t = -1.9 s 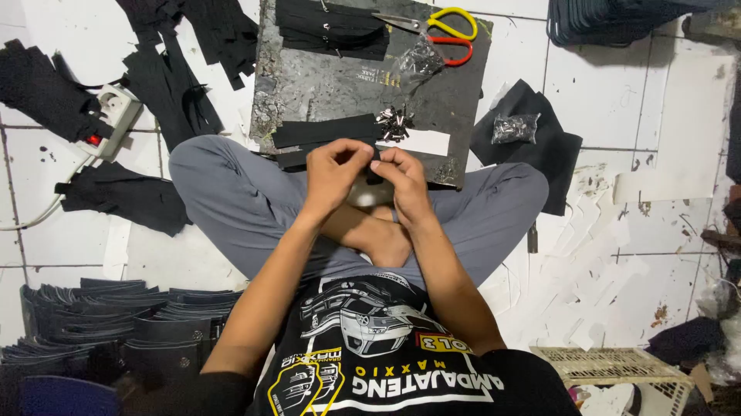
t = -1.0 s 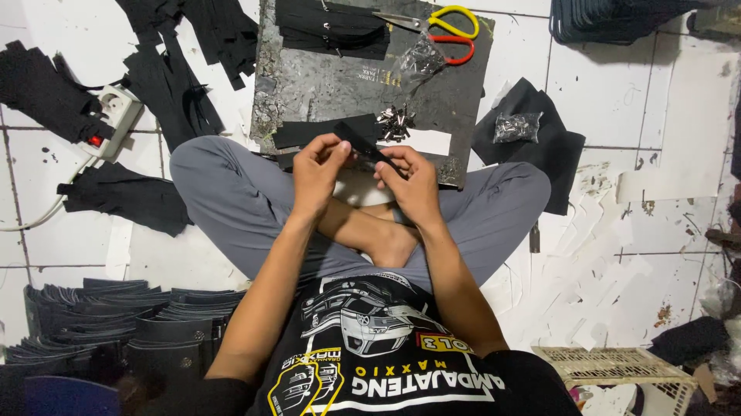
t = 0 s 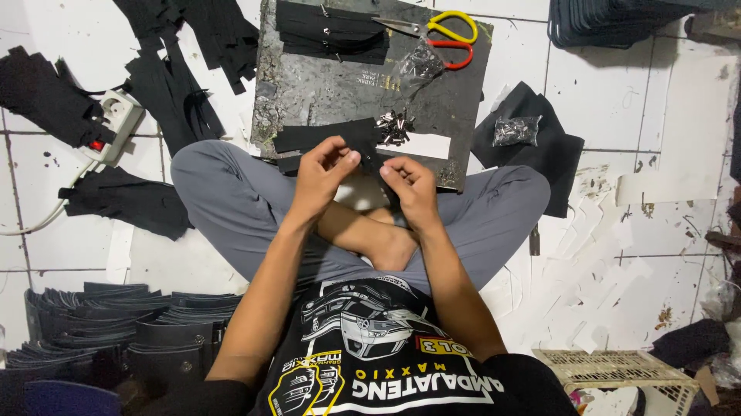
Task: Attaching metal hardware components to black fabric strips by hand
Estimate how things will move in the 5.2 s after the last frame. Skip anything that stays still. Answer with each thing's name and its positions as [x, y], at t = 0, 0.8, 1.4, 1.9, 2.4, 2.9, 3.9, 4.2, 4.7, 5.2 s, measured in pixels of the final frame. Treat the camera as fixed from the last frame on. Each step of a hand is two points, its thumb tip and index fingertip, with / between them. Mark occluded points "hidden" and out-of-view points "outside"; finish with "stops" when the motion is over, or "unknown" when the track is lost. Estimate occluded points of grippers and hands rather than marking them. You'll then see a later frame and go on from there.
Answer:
black zipper strip: [369, 161] [355, 160] [354, 144] [357, 137] [342, 76] [345, 72] hidden hidden hidden hidden
black zipper strip: hidden hidden hidden hidden hidden hidden [354, 162] [354, 176] [353, 171] [367, 174]
left hand: [355, 158]/[352, 148] [331, 142]/[330, 158] [310, 141]/[319, 146] [308, 139]/[314, 139] [292, 75]/[285, 70] [335, 103]/[336, 74] [342, 168]/[339, 161] [341, 165]/[339, 155] [357, 163]/[359, 160] [366, 177]/[367, 174]
right hand: [384, 170]/[383, 169] [371, 165]/[364, 166] [396, 149]/[403, 130] [406, 137]/[418, 119] [396, 80]/[420, 58] [367, 98]/[359, 77] [370, 173]/[364, 158] [366, 176]/[367, 173] [362, 203]/[359, 203] [381, 190]/[377, 179]

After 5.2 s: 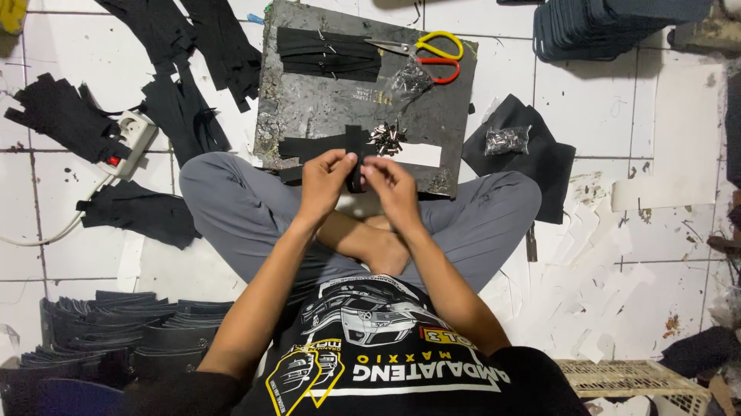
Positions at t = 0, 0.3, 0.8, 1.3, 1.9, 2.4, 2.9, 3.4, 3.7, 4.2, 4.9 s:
black zipper strip: [353, 157] [366, 163] [363, 169] [370, 161] [351, 169] [353, 166] [354, 166] [357, 164] [358, 164] [359, 165] [367, 165]
small metal zipper slider: hidden hidden hidden hidden hidden [389, 146] [392, 147] [378, 158] stops
left hand: [352, 160]/[354, 158] [359, 164]/[361, 156] [357, 156]/[360, 158] [369, 162]/[366, 157] [347, 161]/[346, 149] [356, 166]/[357, 152] [357, 161]/[357, 155] [359, 159]/[361, 152] [362, 160]/[363, 153] [362, 160]/[364, 151] [373, 164]/[376, 160]
right hand: [366, 171]/[363, 162] [373, 157]/[373, 151] [368, 160]/[369, 153] [378, 157]/[385, 142] [395, 154]/[398, 140] [388, 150]/[389, 148] [400, 148]/[401, 145] [384, 158]/[383, 151] [381, 160]/[382, 153] [388, 155]/[384, 148] [385, 160]/[386, 154]

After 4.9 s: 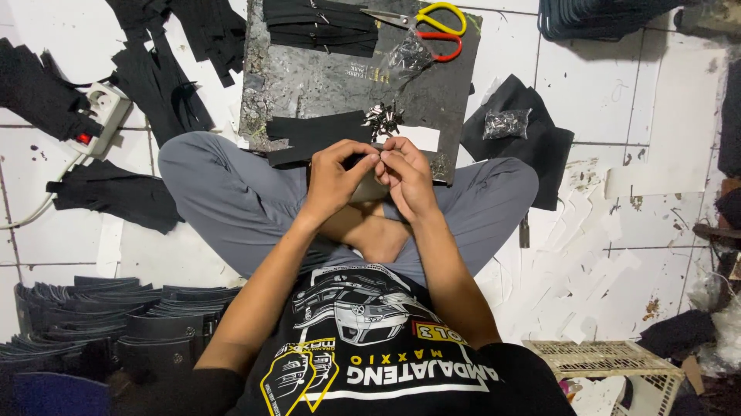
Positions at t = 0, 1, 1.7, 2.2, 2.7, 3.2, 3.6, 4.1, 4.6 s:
right hand: [385, 153]/[386, 146] [387, 160]/[385, 155] [385, 167]/[383, 160] [385, 163]/[384, 155] [386, 159]/[385, 152] [386, 158]/[380, 157] [386, 160]/[379, 158] [383, 161]/[378, 157] [388, 158]/[387, 158]

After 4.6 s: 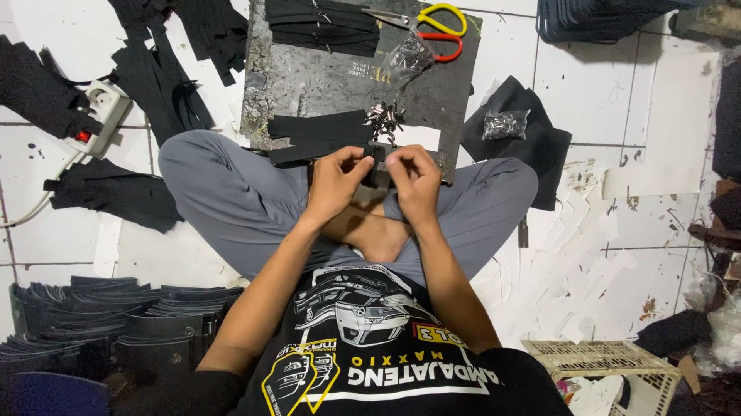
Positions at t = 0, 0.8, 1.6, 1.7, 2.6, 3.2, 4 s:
black zipper strip: [377, 161] [375, 161] [373, 173] [373, 172] [373, 161] [365, 154] [361, 156]
left hand: [369, 162]/[370, 161] [371, 162]/[374, 158] [375, 162]/[376, 162] [375, 161]/[376, 163] [363, 150]/[369, 146] [320, 128]/[330, 122] [330, 136]/[352, 123]
right hand: [390, 159]/[389, 159] [390, 153]/[390, 155] [377, 155]/[377, 150] [376, 155]/[376, 150] [379, 157]/[379, 159] [377, 166]/[374, 155] [377, 169]/[368, 165]

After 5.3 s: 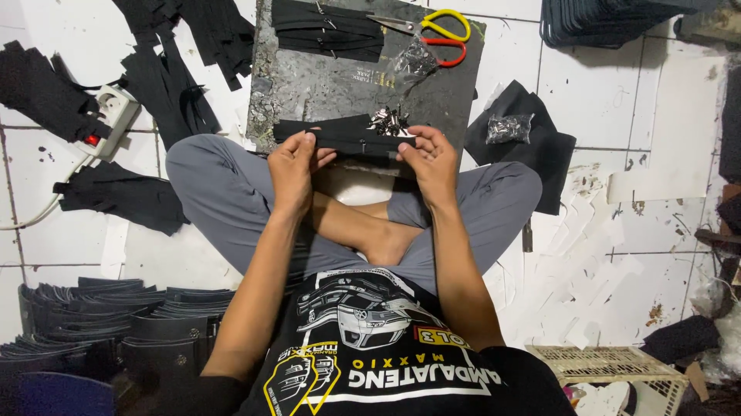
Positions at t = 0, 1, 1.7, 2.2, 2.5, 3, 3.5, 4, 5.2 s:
black zipper strip: [357, 143] [345, 62] [345, 66] hidden hidden hidden hidden hidden hidden
black zipper strip: hidden hidden hidden [348, 150] [353, 149] [360, 150] [355, 155] [378, 169] [369, 182]
small metal zipper slider: [364, 143] [345, 62] hidden hidden hidden hidden hidden hidden hidden
left hand: [308, 138]/[315, 132] [290, 62]/[285, 57] [327, 99]/[328, 72] [326, 159]/[323, 141] [330, 149]/[324, 148] [353, 157]/[345, 138] [348, 148]/[346, 153] [358, 168]/[364, 154] [368, 166]/[371, 167]
right hand: [404, 147]/[411, 131] [399, 66]/[413, 55] [367, 100]/[367, 77] [375, 163]/[375, 149] [378, 157]/[377, 143] [375, 164]/[373, 159] [376, 173]/[370, 157] [384, 160]/[375, 168] [378, 169]/[378, 164]

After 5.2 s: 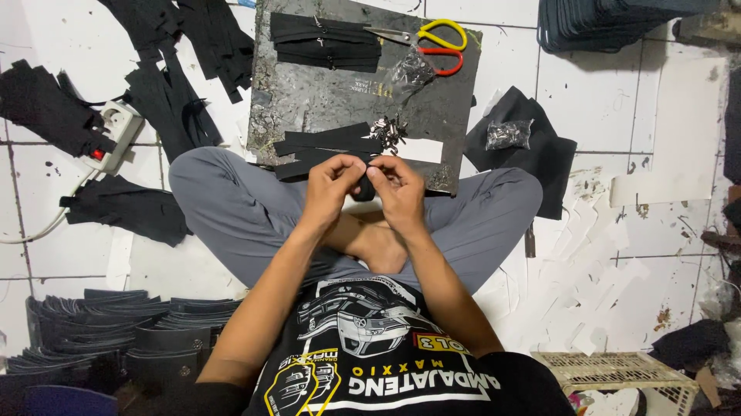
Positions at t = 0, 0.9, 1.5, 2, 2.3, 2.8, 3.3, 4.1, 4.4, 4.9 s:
black zipper strip: [364, 184] [359, 169] [359, 166] [362, 166] [360, 166] [361, 164] [360, 165] [360, 165] [363, 164] [365, 161]
small metal zipper slider: hidden hidden hidden [396, 146] [393, 150] [380, 153] [387, 149] [385, 155] stops
right hand: [372, 171]/[372, 166] [392, 160]/[393, 149] [395, 153]/[394, 145] [396, 159]/[400, 154] [395, 156]/[397, 150] [392, 157]/[385, 152] [398, 158]/[392, 145] [397, 159]/[390, 151] stops

